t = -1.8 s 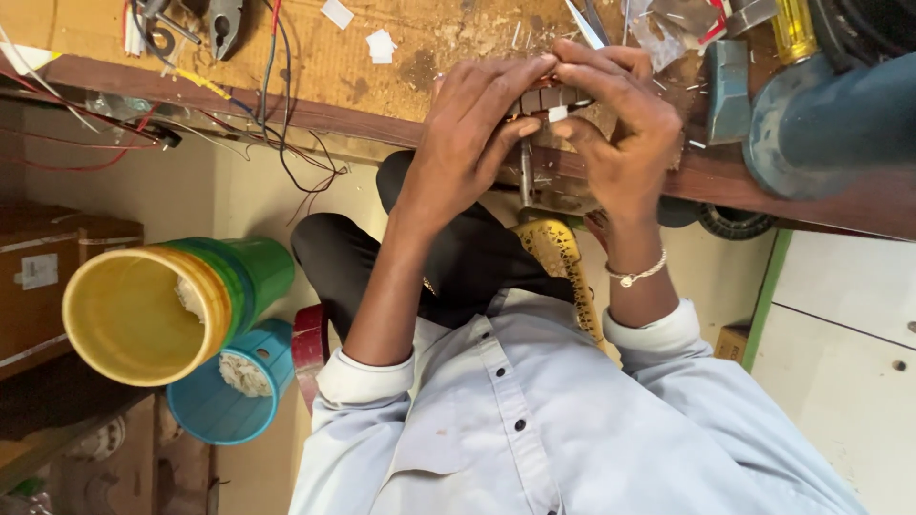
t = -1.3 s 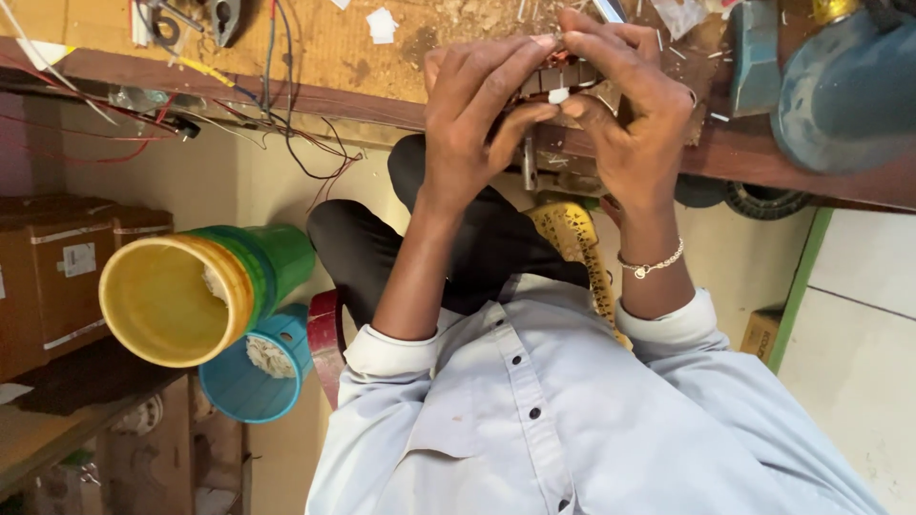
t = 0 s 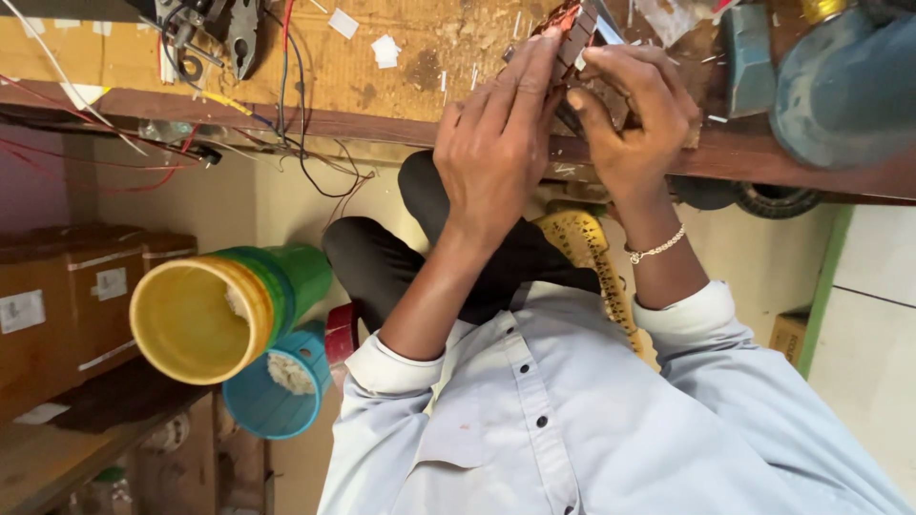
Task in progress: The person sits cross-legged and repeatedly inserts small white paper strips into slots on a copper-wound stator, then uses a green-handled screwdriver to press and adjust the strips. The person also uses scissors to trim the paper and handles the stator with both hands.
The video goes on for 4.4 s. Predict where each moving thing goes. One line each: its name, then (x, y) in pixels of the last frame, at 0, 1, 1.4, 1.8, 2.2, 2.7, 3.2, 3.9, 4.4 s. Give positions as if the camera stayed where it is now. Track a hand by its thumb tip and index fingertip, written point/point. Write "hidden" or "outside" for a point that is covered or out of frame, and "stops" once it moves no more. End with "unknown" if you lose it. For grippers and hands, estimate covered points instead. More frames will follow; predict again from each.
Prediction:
copper-wound stator with shaft: (550, 69) (519, 77) (502, 92) (511, 96) (515, 89) (527, 79) (522, 86) (533, 79) (540, 81)
small white paper strip: (581, 60) (547, 81) (520, 109) (526, 113) (536, 101) (541, 89) (540, 99) (564, 98) (576, 100)
left hand: (548, 88)/(541, 32) (511, 101)/(521, 39) (527, 127)/(495, 51) (518, 113)/(506, 59) (517, 105)/(519, 54) (521, 92)/(519, 40) (523, 98)/(520, 50) (552, 112)/(533, 58) (563, 125)/(559, 71)
right hand: (561, 89)/(589, 58) (544, 97)/(575, 47) (514, 112)/(541, 55) (513, 120)/(534, 64) (520, 114)/(542, 55) (523, 93)/(544, 49) (533, 114)/(544, 58) (600, 101)/(588, 98) (608, 105)/(604, 110)

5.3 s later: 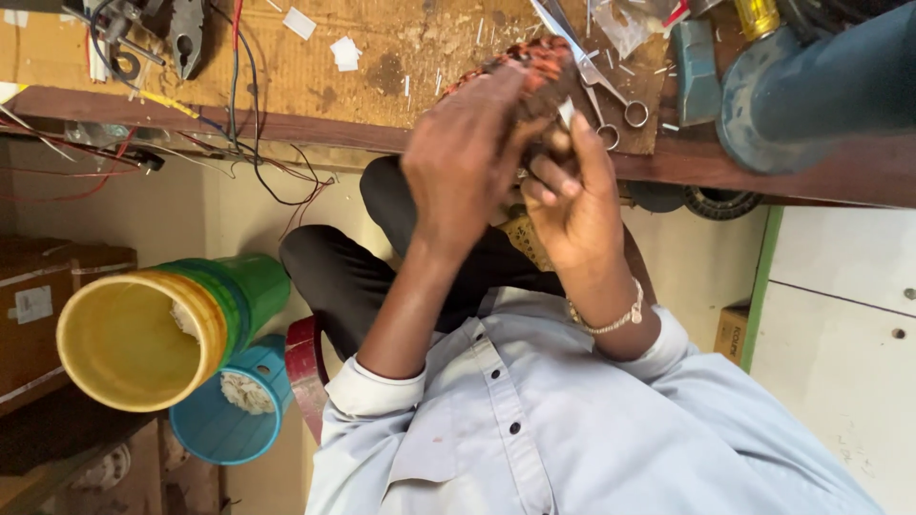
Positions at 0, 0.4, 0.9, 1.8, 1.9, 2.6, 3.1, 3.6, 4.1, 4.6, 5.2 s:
copper-wound stator with shaft: (518, 83) (458, 57) (474, 60) (499, 33) (499, 33) (499, 33) (487, 45) (484, 65) (478, 61) (475, 64) (481, 71)
small white paper strip: (565, 112) (666, 115) (601, 102) (571, 180) (557, 202) (529, 216) (594, 100) (555, 83) (518, 67) (520, 66) (528, 69)
left hand: (527, 113)/(506, 59) (463, 88)/(431, 34) (463, 92)/(442, 34) (524, 182)/(512, 118) (534, 228)/(518, 157) (524, 229)/(516, 198) (494, 65)/outside (508, 86)/(498, 9) (494, 81)/(492, 21) (491, 82)/(486, 25) (497, 87)/(489, 30)
right hand: (590, 128)/(574, 137) (688, 123)/(683, 101) (609, 110)/(611, 83) (579, 179)/(574, 173) (572, 201)/(568, 196) (541, 209)/(534, 203) (595, 86)/(600, 81) (532, 40)/(545, 41) (556, 58)/(541, 53) (558, 64)/(551, 56) (559, 66)/(547, 54)

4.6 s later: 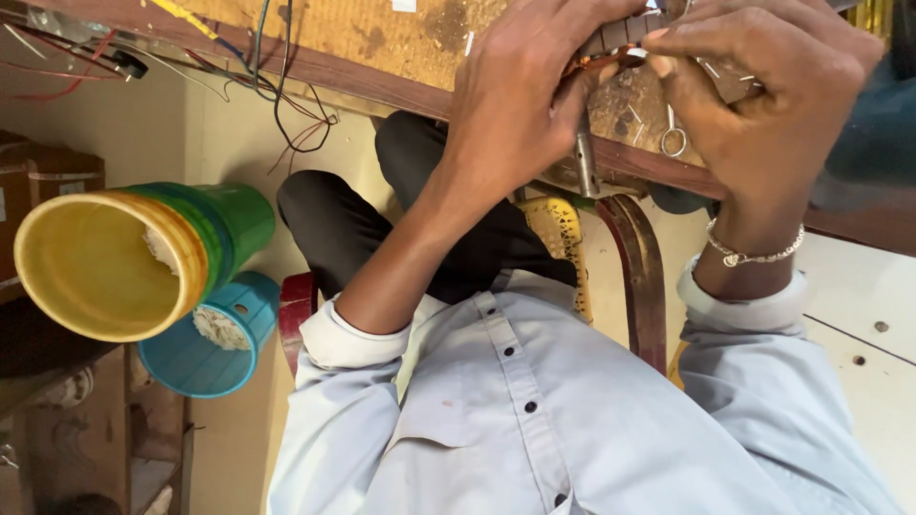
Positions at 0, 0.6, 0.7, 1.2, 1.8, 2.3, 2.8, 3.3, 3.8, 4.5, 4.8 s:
copper-wound stator with shaft: (595, 42) (601, 51) (600, 50) (577, 65) (603, 54) (609, 49) (610, 50) (615, 49) (598, 53) (569, 93) (567, 104)
small white paper strip: (635, 53) (648, 58) (647, 54) (624, 72) (641, 61) (636, 51) (642, 49) (641, 61) (622, 58) (601, 111) (593, 123)
left hand: (599, 64)/outside (604, 71)/(629, 4) (602, 72)/(625, 8) (615, 89)/outside (616, 79)/(629, 11) (620, 72)/outside (625, 74)/(619, 4) (611, 86)/(615, 13) (617, 78)/(603, 24) (595, 128)/(576, 46) (591, 124)/(562, 61)
right hand: (680, 59)/(680, 49) (683, 62)/(679, 46) (685, 64)/(676, 49) (661, 83)/(648, 80) (677, 66)/(675, 59) (673, 66)/(668, 57) (628, 125)/(660, 56) (644, 81)/(657, 68) (641, 62)/(637, 57) (587, 119)/(621, 53) (587, 123)/(616, 57)

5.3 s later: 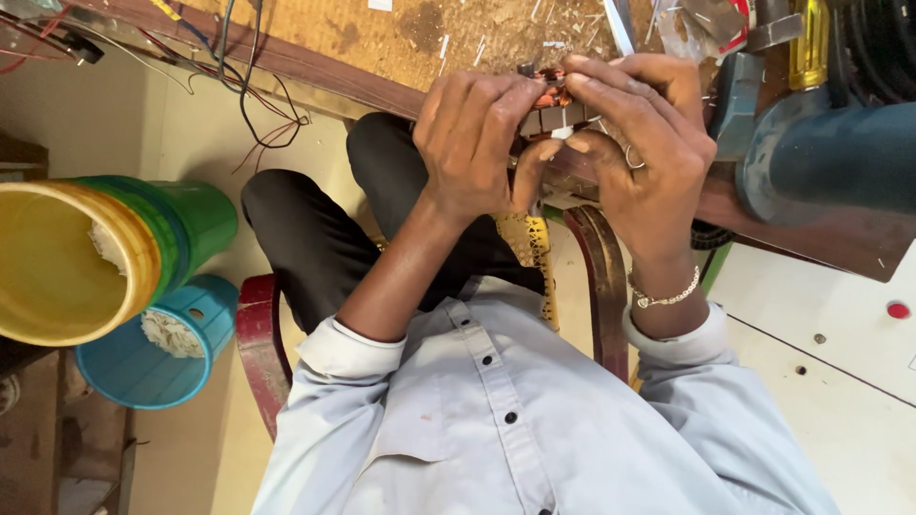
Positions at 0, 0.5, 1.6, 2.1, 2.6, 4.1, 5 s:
copper-wound stator with shaft: (544, 106) (542, 106) (560, 100) (559, 75) (543, 67) (530, 21) (529, 11)
small white paper strip: (563, 132) (574, 162) (591, 106) hidden hidden (536, 36) hidden
green-handled screwdriver: hidden hidden hidden hidden hidden (687, 38) (752, 2)
left hand: (560, 131)/(533, 81) (569, 158)/(553, 109) (560, 144)/(560, 68) (529, 100)/(571, 35) (539, 116)/(581, 40) (559, 44)/outside (546, 49)/outside
right hand: (558, 129)/(579, 81) (572, 165)/(599, 100) (580, 119)/(605, 69) outside outside (613, 31)/outside (696, 27)/outside

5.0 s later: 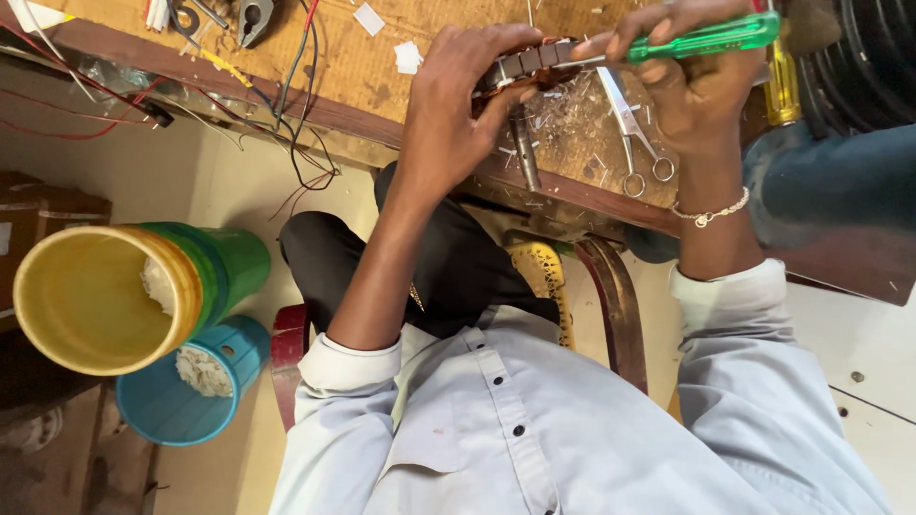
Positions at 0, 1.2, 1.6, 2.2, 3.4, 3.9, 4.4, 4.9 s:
copper-wound stator with shaft: (515, 64) (521, 103) (525, 86) stops
small white paper strip: hidden hidden hidden (404, 145) (400, 163) (383, 161) (377, 149) (370, 143)
steel scissors: (625, 117) (625, 117) (625, 117) (654, 137) (448, 216) (426, 199) (431, 193) (456, 182)
green-handled screwdriver: (687, 43) (656, 53) stops
left hand: (532, 93)/(532, 27) (542, 93)/(567, 32) (382, 121)/(400, 79) (393, 150)/(392, 142) (384, 158)/(391, 149) (369, 147)/(378, 148) (357, 143)/(361, 134) (361, 155)/(353, 131)
right hand: (641, 63)/(659, 8) (722, 37)/outside (655, 175)/(672, 141) (667, 202)/(704, 161) (483, 308)/(441, 257) (469, 287)/(436, 250) (474, 270)/(447, 244) (485, 281)/(453, 227)

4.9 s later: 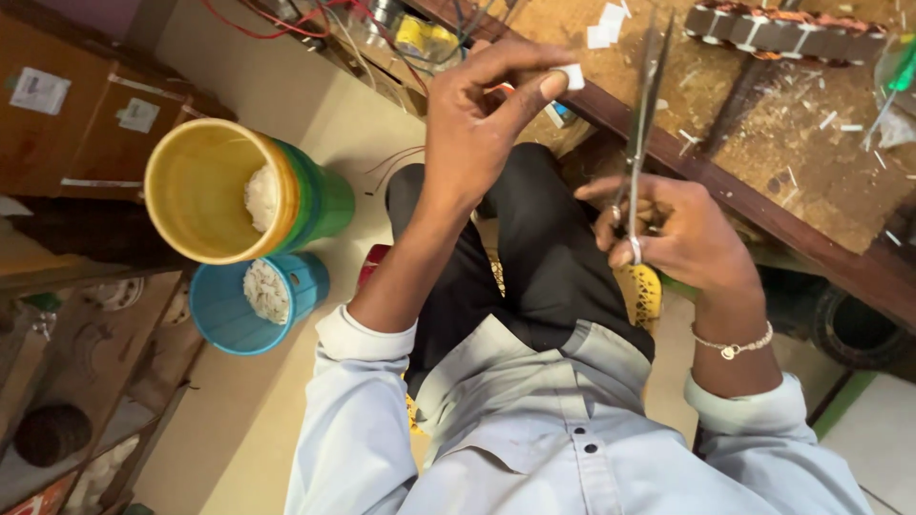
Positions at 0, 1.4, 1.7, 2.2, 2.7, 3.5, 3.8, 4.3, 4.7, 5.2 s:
small white paper strip: (570, 77) (602, 87) (622, 137) (655, 171) (672, 201) (662, 237) (641, 217) (647, 201) (641, 217) (619, 209)
steel scissors: (637, 143) (744, 182) outside (895, 152) stops
left hand: (556, 85)/(558, 60) (583, 92)/(599, 72) (600, 133)/(618, 113) (640, 169)/(634, 161) (642, 205)/(643, 191) (651, 229)/(654, 225) (628, 213)/(628, 210) (625, 213)/(629, 186) (615, 210)/(629, 197) (600, 215)/(604, 176)
right hand: (605, 263)/(588, 201) (677, 263)/(671, 230) (887, 243)/outside (914, 169)/outside (666, 210)/(689, 184) (673, 244)/(692, 232) (650, 221)/(656, 205) (660, 195)/(664, 189) (639, 243)/(662, 194) (610, 231)/(643, 211)

